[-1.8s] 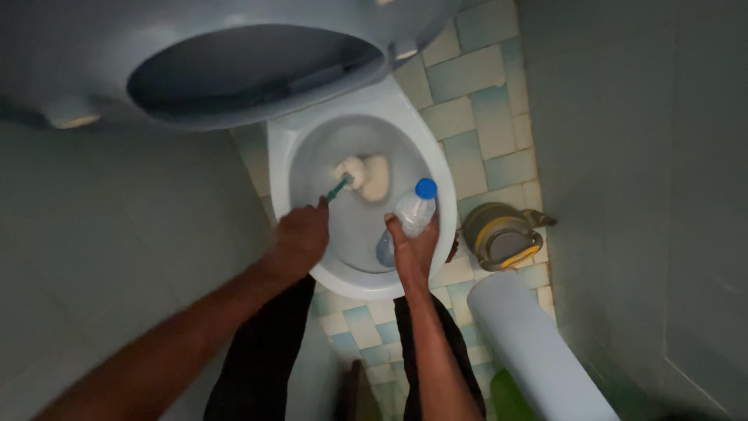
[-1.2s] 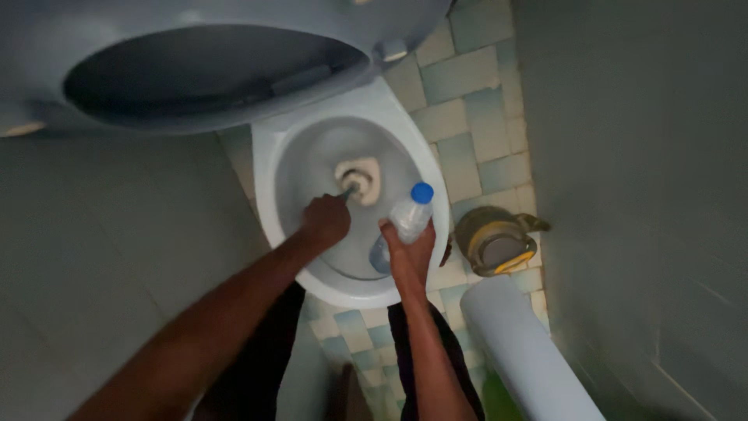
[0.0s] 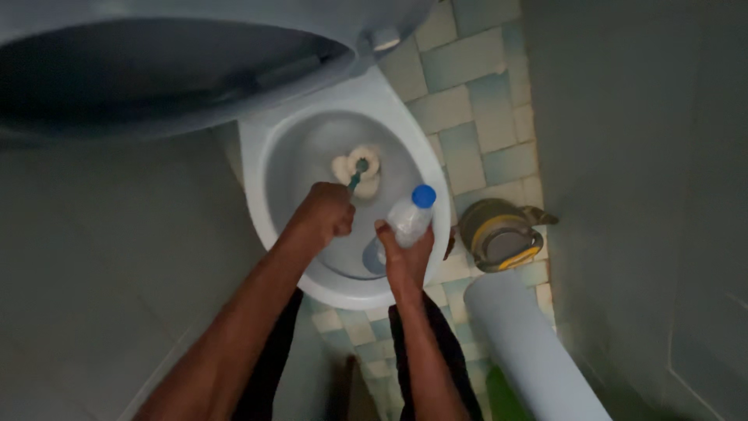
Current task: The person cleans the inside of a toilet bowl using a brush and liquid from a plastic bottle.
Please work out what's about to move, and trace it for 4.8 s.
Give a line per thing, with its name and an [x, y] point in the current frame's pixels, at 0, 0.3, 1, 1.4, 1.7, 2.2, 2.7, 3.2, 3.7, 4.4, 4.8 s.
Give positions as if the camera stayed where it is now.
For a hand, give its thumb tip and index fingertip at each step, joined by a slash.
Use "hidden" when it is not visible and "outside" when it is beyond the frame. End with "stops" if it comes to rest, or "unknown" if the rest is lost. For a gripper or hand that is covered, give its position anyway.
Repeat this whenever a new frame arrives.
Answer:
toilet brush with teal handle: [355, 181] [297, 194] [336, 180] [340, 175] [301, 185] [302, 192] [310, 210] [353, 195] [359, 207] [329, 207] [336, 205]
clear plastic bottle with blue cap: [400, 230] [389, 220] [385, 227] [360, 254] [360, 263] [364, 264] [343, 304] [342, 277] [317, 285] [251, 267] [253, 254]
left hand: [349, 215]/[343, 217] [297, 222]/[308, 214] [310, 222]/[315, 209] [321, 222]/[318, 200] [289, 232]/[291, 207] [287, 237]/[287, 225] [305, 260]/[305, 251] [302, 280]/[307, 274] [340, 266]/[310, 239] [274, 282]/[258, 237] [280, 272]/[261, 227]
right hand: [378, 227]/[401, 209] [369, 217]/[387, 202] [364, 223]/[374, 213] [347, 238]/[343, 241] [342, 245]/[341, 245] [346, 251]/[345, 249] [339, 283]/[326, 280] [339, 254]/[325, 252] [321, 274]/[336, 250] [336, 234]/[337, 230] [350, 248]/[351, 247]

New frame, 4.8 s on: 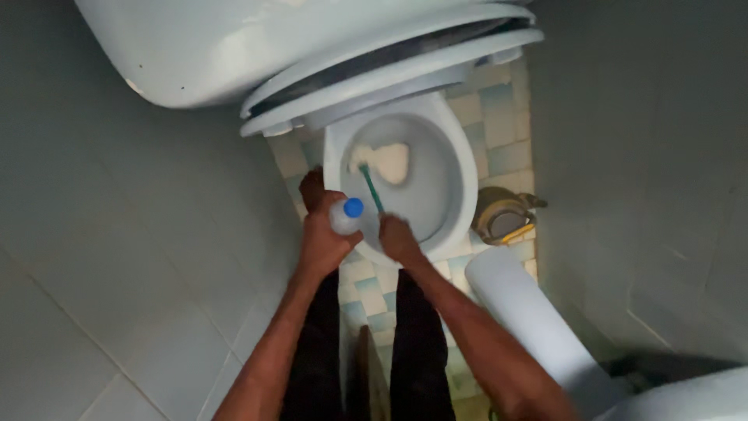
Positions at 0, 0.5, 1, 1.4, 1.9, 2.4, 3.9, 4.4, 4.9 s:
toilet brush with teal handle: [373, 191] [374, 197] [401, 165] [374, 170] [377, 182] [379, 204] [454, 197] [450, 196] [445, 198]
clear plastic bottle with blue cap: [340, 220] [337, 221] [343, 208] [357, 212] [340, 212] [344, 216] [342, 279] [346, 272] [348, 267]
left hand: [361, 234]/[346, 200] [355, 234]/[339, 197] [359, 222]/[338, 185] [375, 226]/[356, 192] [364, 228]/[344, 195] [362, 233]/[343, 201] [362, 290]/[362, 257] [368, 285]/[363, 250] [373, 279]/[366, 243]
right hand: [385, 227]/[384, 226] [392, 219]/[396, 225] [393, 195]/[394, 198] [384, 208]/[385, 206] [382, 208]/[384, 214] [385, 231]/[392, 243] [482, 243]/[493, 245] [452, 210]/[464, 213] [445, 226]/[459, 232]

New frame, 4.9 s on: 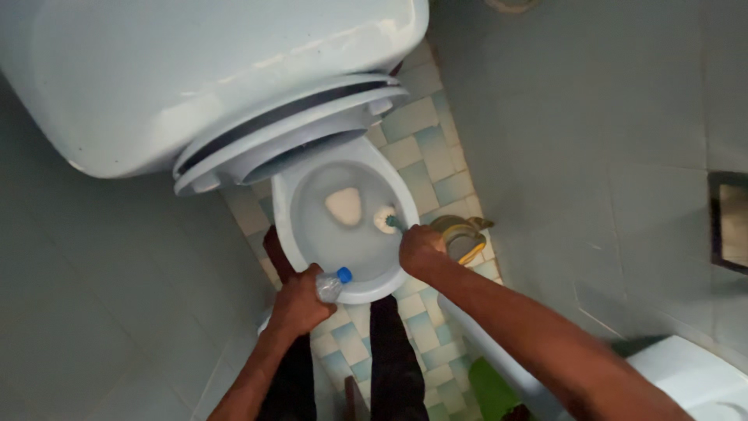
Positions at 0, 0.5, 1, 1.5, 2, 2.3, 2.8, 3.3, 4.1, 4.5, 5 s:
toilet brush with teal handle: [399, 225] [398, 255] [390, 244] [362, 212] [384, 253] [365, 212] [388, 231] [377, 246] [338, 214] [350, 200] [339, 209]
clear plastic bottle with blue cap: [307, 299] [310, 295] [305, 290] [303, 286] [302, 288] [293, 301] [279, 299] [276, 299] [274, 319] [269, 308] [278, 306]
left hand: [331, 307]/[322, 274] [335, 305]/[324, 271] [327, 301]/[315, 268] [327, 294]/[310, 269] [325, 293]/[308, 283] [318, 298]/[306, 294] [305, 302]/[292, 294] [307, 307]/[288, 287] [299, 303]/[277, 290] [294, 290]/[269, 275] [301, 287]/[282, 271]
right hand: [403, 250]/[416, 254] [400, 263]/[415, 270] [388, 261]/[381, 275] [363, 228]/[358, 248] [382, 268]/[375, 284] [367, 228]/[364, 245] [388, 247]/[383, 259] [378, 251]/[374, 262] [338, 235]/[337, 258] [345, 218]/[341, 235] [333, 224]/[331, 246]

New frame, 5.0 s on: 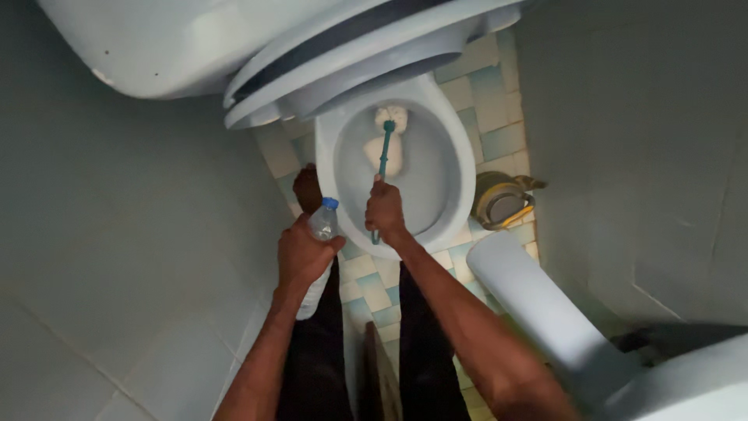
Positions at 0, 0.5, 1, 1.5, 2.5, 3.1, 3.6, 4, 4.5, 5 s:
toilet brush with teal handle: [383, 158] [364, 165] [389, 157] [358, 197] [364, 170] [392, 154] [427, 135] [455, 148] [458, 150] [446, 146]
clear plastic bottle with blue cap: [316, 258] [314, 259] [313, 257] [312, 277] [315, 265] [317, 263] [324, 251] [325, 245] [336, 245] [340, 248]
left hand: [342, 240]/[320, 221] [343, 241]/[317, 228] [342, 238]/[316, 227] [337, 252]/[316, 253] [340, 243]/[317, 231] [341, 242]/[320, 229] [351, 235]/[335, 221] [353, 230]/[332, 213] [363, 231]/[340, 216] [366, 232]/[345, 219]
right hand: [375, 173]/[371, 198] [369, 184]/[363, 206] [383, 172]/[382, 196] [358, 218]/[361, 240] [378, 200]/[391, 208] [414, 175]/[430, 179] [447, 168]/[457, 174] [464, 175]/[477, 183] [468, 179]/[477, 186] [449, 178]/[448, 193]

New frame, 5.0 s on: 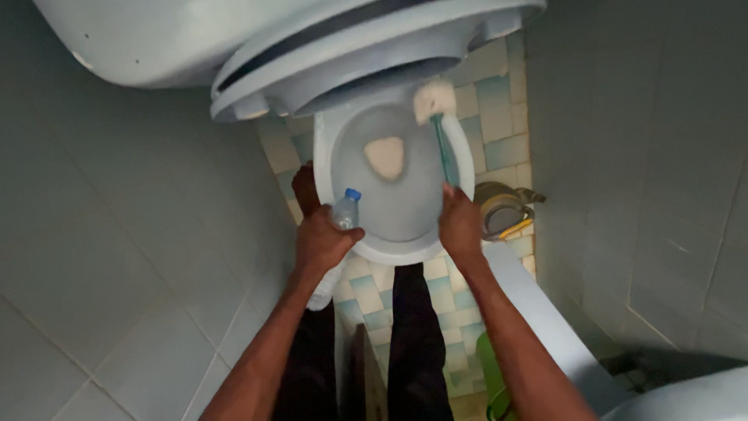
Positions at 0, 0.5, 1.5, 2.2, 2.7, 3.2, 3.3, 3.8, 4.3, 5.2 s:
toilet brush with teal handle: [445, 152] [415, 143] [356, 182] [368, 258] [373, 265] [378, 252] [375, 251] [381, 262] [395, 278] [436, 294]
clear plastic bottle with blue cap: [333, 249] [334, 249] [313, 267] [314, 292] [313, 294] [309, 287] [306, 287] [312, 284] [318, 289] [363, 294]
left hand: [359, 234]/[340, 220] [362, 232]/[339, 217] [339, 242]/[323, 230] [340, 271]/[317, 254] [333, 270]/[312, 250] [328, 270]/[306, 255] [327, 271]/[307, 256] [333, 265]/[313, 254] [341, 272]/[318, 252] [391, 286]/[368, 263]
right hand: [446, 184]/[445, 200] [405, 177]/[396, 200] [375, 208]/[388, 217] [376, 286]/[378, 301] [379, 292]/[385, 302] [391, 276]/[401, 277] [389, 278]/[401, 281] [394, 282]/[407, 284] [407, 302]/[418, 308] [441, 320]/[448, 326]

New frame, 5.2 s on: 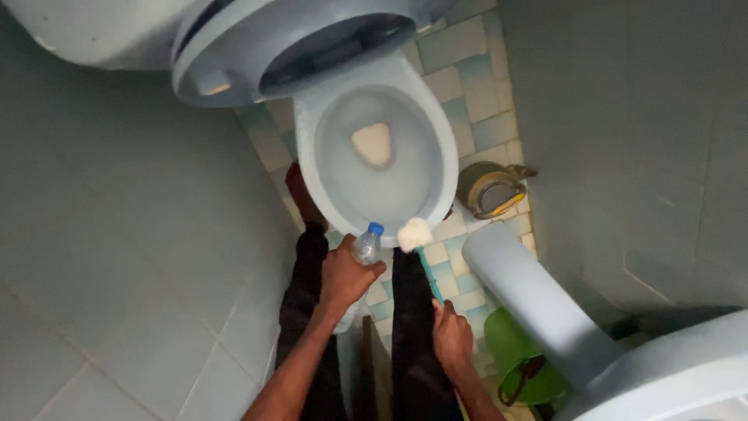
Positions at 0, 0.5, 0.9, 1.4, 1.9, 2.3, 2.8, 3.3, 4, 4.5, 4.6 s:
toilet brush with teal handle: [430, 277] [424, 263] [381, 248] [350, 170] [353, 164] [345, 177] [369, 148] [361, 155] [348, 158] stops
clear plastic bottle with blue cap: [354, 276] [352, 276] [330, 282] [320, 284] [310, 258] [307, 246] [320, 223] [319, 212] [322, 195] [316, 190] [313, 189]
left hand: [381, 266]/[359, 246] [376, 263]/[355, 245] [356, 265]/[332, 244] [342, 258]/[324, 249] [335, 253]/[315, 236] [329, 245]/[309, 230] [351, 227]/[329, 207] [345, 214]/[323, 196] [346, 196]/[320, 170] [338, 182]/[316, 166] [337, 180]/[316, 168]
right hand: [436, 301]/[444, 308] [430, 287]/[437, 301] [388, 273]/[392, 293] [353, 197]/[356, 218] [361, 179]/[363, 207] [348, 208]/[349, 213] [372, 164]/[369, 191] [361, 172]/[359, 200] [353, 186]/[348, 172] [354, 189]/[354, 191] [361, 194]/[364, 195]

